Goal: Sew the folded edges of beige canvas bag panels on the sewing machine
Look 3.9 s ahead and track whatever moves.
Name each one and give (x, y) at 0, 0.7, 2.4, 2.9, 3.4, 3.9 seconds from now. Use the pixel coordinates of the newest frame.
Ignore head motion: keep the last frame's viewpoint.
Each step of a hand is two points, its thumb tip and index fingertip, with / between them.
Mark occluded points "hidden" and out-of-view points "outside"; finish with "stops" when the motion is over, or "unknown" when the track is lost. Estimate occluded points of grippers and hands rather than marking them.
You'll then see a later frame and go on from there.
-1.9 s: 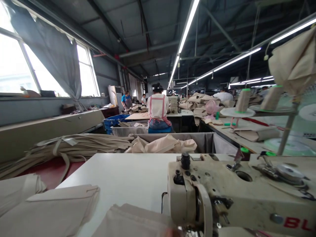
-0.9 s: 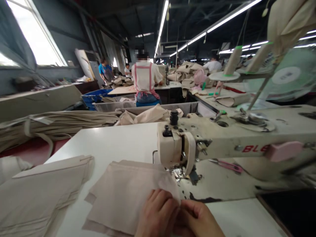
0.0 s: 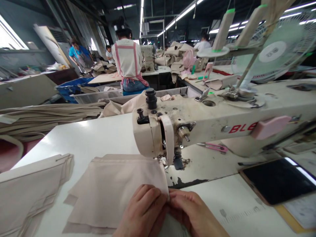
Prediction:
beige canvas bag panel: (121, 193) (117, 192) (139, 200) (139, 197) stops
left hand: (165, 205)/(170, 203) (154, 179)/(158, 177) (154, 199)/(163, 183) (167, 187)/(162, 181) (162, 186)/(163, 187) (166, 185)/(171, 180)
right hand: (168, 202)/(162, 207) (164, 201)/(159, 204) (164, 206)/(158, 192) (162, 180)/(158, 179) (165, 181)/(161, 181) (166, 184)/(161, 182)

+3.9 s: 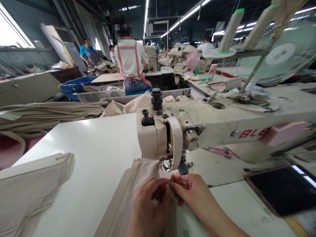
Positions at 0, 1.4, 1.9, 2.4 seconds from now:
beige canvas bag panel: (138, 201) (147, 203) (144, 206) (135, 209)
right hand: (168, 188)/(163, 186) (165, 193)/(158, 184) (166, 197)/(167, 175) (168, 223)/(165, 195)

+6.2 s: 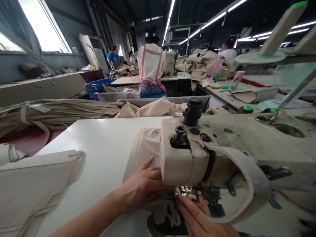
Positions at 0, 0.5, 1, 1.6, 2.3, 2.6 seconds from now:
beige canvas bag panel: (147, 157) (144, 156) (132, 199) (132, 200) (131, 202) (134, 202)
left hand: (164, 190)/(173, 191) (166, 205)/(166, 194) (170, 202)/(167, 218) (170, 197)/(169, 211) (176, 213)/(187, 209) (178, 201)/(177, 205)
right hand: (192, 218)/(175, 203) (201, 232)/(184, 209) outside/(176, 213) (185, 222)/(174, 208) (179, 217)/(172, 212) (181, 213)/(176, 209)

